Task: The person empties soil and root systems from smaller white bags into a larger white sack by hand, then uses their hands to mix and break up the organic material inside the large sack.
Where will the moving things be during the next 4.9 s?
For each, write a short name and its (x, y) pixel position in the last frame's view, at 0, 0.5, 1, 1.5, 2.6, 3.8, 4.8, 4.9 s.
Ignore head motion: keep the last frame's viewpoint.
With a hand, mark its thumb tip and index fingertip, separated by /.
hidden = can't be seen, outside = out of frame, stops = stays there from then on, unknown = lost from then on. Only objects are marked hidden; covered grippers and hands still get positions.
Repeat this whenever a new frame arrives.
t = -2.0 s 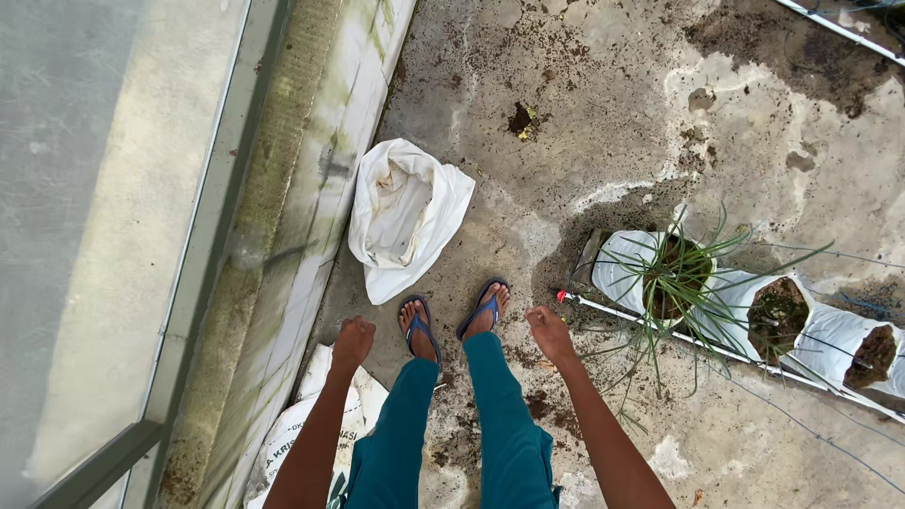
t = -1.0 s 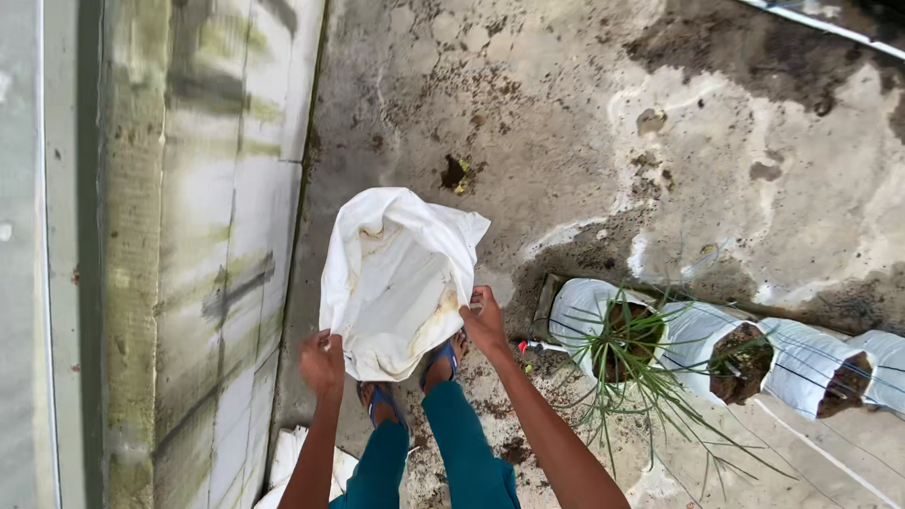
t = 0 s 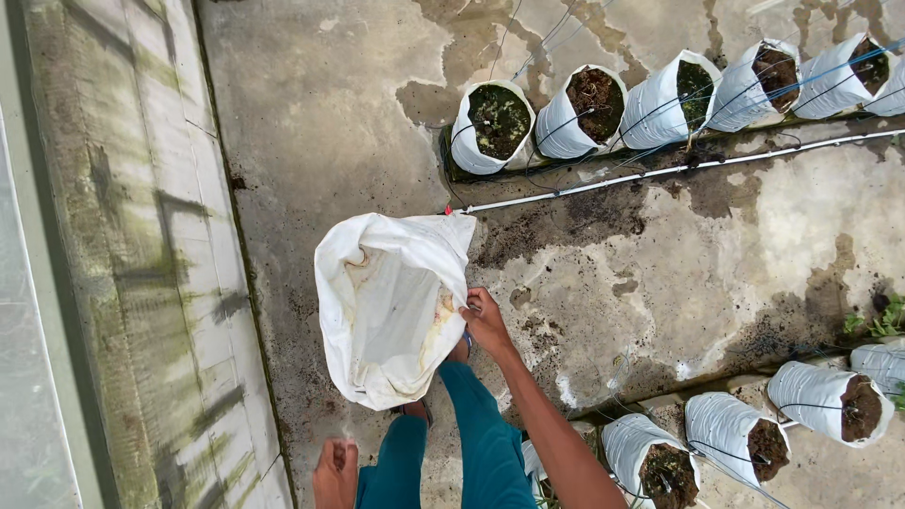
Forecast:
large white woven sack: (392, 307) (356, 219) (354, 196) (366, 204) (378, 195) (377, 198) (370, 203) (370, 203)
drip stake with black tube: hidden (476, 134) (476, 134) (476, 134) (486, 135) (446, 188) (443, 222) (443, 222)
right hand: (458, 313)/(460, 300) (410, 200)/(411, 192) (392, 159)/(383, 152) (384, 158)/(370, 146) (486, 143)/(484, 132) (453, 206)/(444, 204) (522, 123)/(526, 118) (542, 118)/(528, 116)

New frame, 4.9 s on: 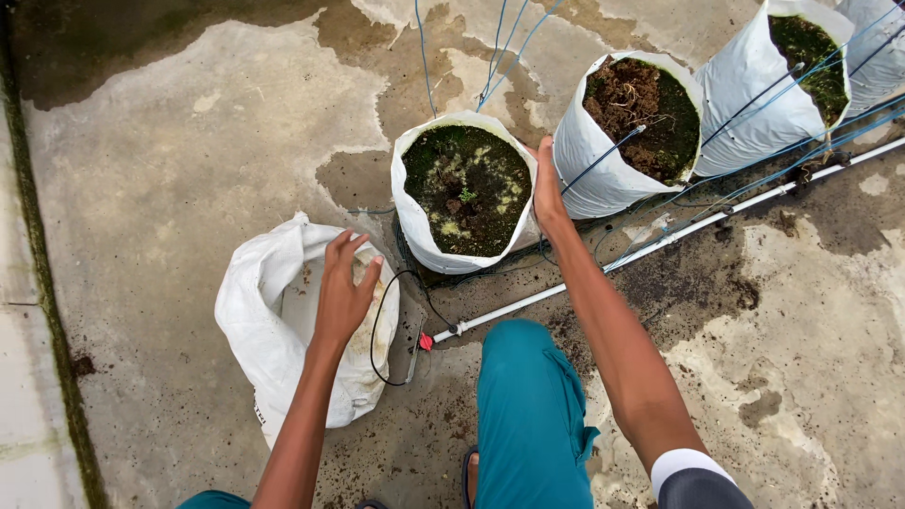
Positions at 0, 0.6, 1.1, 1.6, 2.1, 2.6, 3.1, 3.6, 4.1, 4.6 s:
large white woven sack: (300, 325) (300, 325) (300, 325) (300, 325) (300, 325) (300, 325) (300, 325) (300, 325) (265, 340) (289, 316)
white plastic grow bag: (462, 192) (464, 194) (472, 213) (477, 228) (478, 231) (464, 302) (411, 309) (342, 322) (328, 331) (343, 331)
clump of soil and roots: (467, 189) (465, 193) (473, 212) (477, 229) (477, 233) (462, 301) (351, 321) hidden hidden hidden
left hand: (380, 269)/(369, 244) (460, 275)/(395, 219) (460, 294)/(394, 231) (435, 301)/(396, 236) (454, 308)/(393, 255) (478, 382)/(461, 365) (437, 378)/(424, 364) (344, 371)/(359, 362) (182, 364)/(193, 368) (264, 350)/(260, 353)
right hand: (552, 141)/(521, 145) (476, 175)/(471, 192) (529, 200)/(515, 201) (569, 220)/(543, 214) (557, 230)/(526, 219) (512, 245)/(517, 271) (379, 263)/(403, 275) (345, 322)/(364, 275) (354, 332)/(362, 282) (424, 321)/(432, 315)

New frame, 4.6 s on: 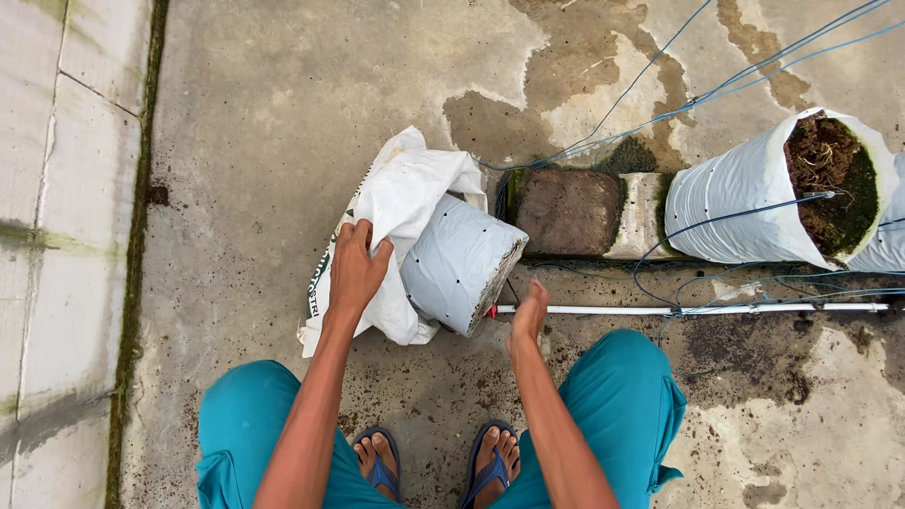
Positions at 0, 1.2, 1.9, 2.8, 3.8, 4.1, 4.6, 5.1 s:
large white woven sack: (392, 226) (333, 256) (294, 287) stops
white plastic grow bag: (461, 263) (329, 221) (356, 221) (355, 224) (333, 257) (331, 257) (308, 265) (302, 252)
left hand: (383, 249)/(376, 251) (251, 245)/(260, 251) (337, 190)/(333, 170) (334, 189)/(336, 192) (308, 247)/(308, 261) (297, 235)/(296, 259) (272, 223)/(253, 254) (255, 214)/(241, 248)
right hand: (533, 286)/(533, 283) (366, 234)/(391, 201) (381, 269)/(387, 271) (372, 259)/(378, 275) (353, 271)/(370, 289) (370, 270)/(375, 286) (361, 259)/(373, 285) (358, 256)/(376, 282)

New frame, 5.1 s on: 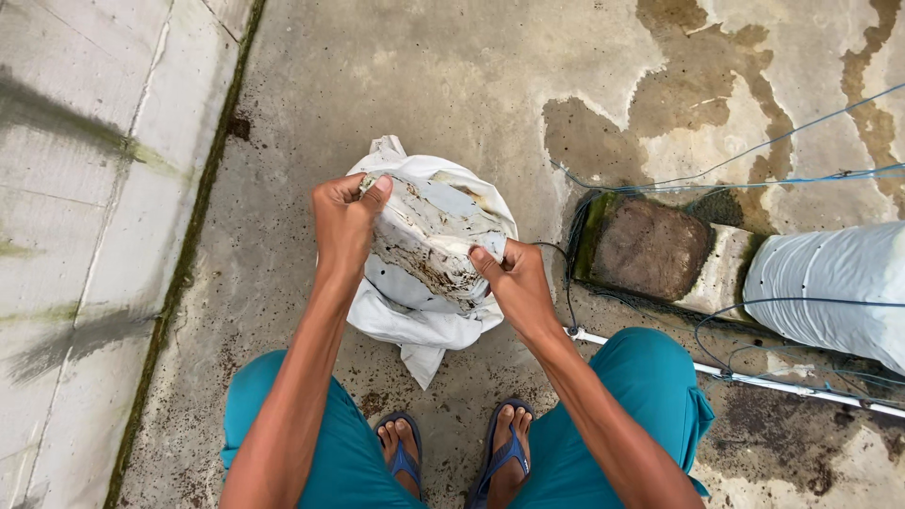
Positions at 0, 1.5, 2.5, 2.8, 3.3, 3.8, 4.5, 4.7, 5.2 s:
large white woven sack: (419, 276) (419, 276) (427, 262) (429, 263) (437, 262) (436, 260) (428, 250) (451, 256) (457, 242)
white plastic grow bag: (434, 240) (439, 226) (635, 165) (662, 255) (696, 372) (706, 377) stops
left hand: (390, 188)/(373, 221) (367, 205)/(365, 225) (379, 206)/(353, 190) (372, 204)/(356, 207) (374, 199)/(364, 194) (371, 243)/(324, 237) (309, 229)/(320, 257) (316, 216)/(325, 251) (336, 240)/(326, 275)
right hand: (476, 254)/(492, 286) (490, 254)/(492, 266) (752, 200)/(752, 225) (745, 310)/(752, 325) (768, 462)/(693, 457) (567, 204)/(570, 185) (539, 223)/(538, 221) (580, 225)/(582, 240) (446, 294)/(428, 217)

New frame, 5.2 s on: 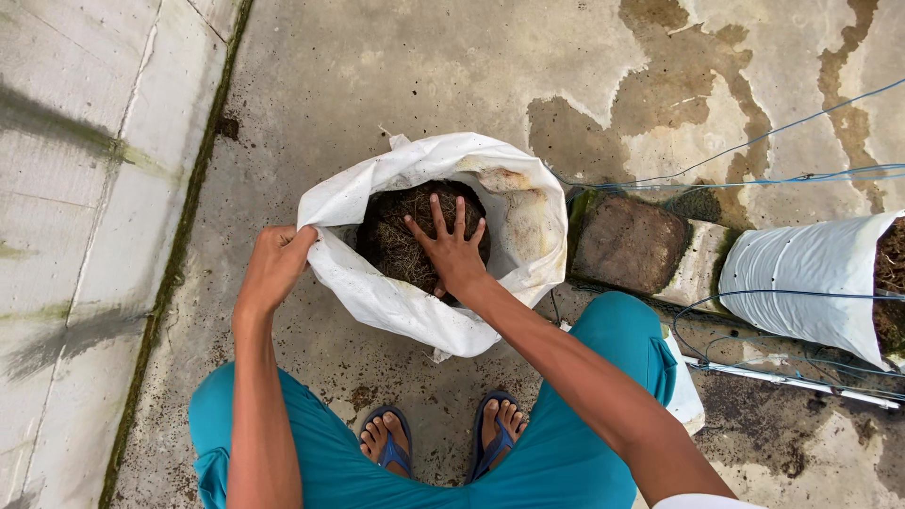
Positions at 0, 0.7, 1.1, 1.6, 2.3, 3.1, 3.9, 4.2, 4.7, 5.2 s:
left hand: (315, 240)/(304, 273) (319, 228)/(312, 253) (314, 222)/(316, 251) (320, 248)/(331, 270) (332, 231)/(340, 258) (333, 264)/(335, 290) (324, 211)/(335, 214) (334, 204)/(348, 205) (313, 196)/(329, 210) (319, 210)/(332, 232)
right hand: (424, 291)/(406, 217) (418, 228)/(421, 224) (425, 229)/(424, 224) (375, 247)/(349, 216) (424, 331)/(435, 330) (455, 267)/(451, 253) (360, 263)/(368, 244) (420, 250)/(425, 227) (348, 266)/(337, 236) (377, 240)/(388, 243)

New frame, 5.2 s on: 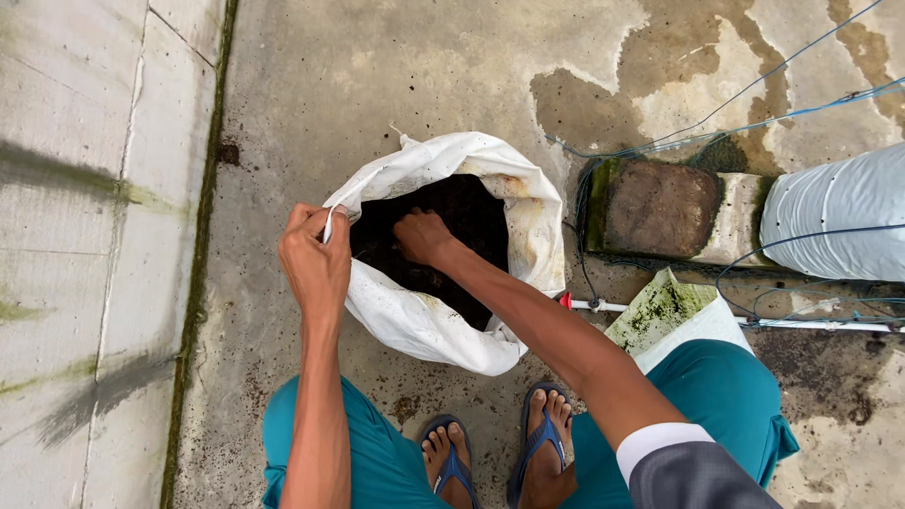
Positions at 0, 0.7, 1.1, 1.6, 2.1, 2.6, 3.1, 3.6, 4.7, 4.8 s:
large white woven sack: (441, 250) (420, 239) stops
white plastic grow bag: (676, 320) (676, 320) (743, 364) (770, 412) outside stops
drip stake with black tube: outside outside outside outside outside outside (752, 282) (653, 391) stops
white plastic grow bag: (837, 219) (837, 219) (837, 219) (837, 219) (837, 219) (837, 219) (837, 219) outside outside outside
left hand: (336, 219)/(352, 241) (431, 224)/(422, 195) (574, 277)/(582, 276) (605, 294)/(605, 292) (635, 297)/(628, 300) (759, 291)/(739, 298) (853, 230)/(843, 232) outside (879, 238)/(886, 237) (895, 247)/(885, 242)
right hand: (394, 245)/(405, 246) (443, 295)/(431, 273) (692, 285)/(689, 262) (797, 441)/(790, 436) outside outside (850, 306)/(846, 304) outside outside outside

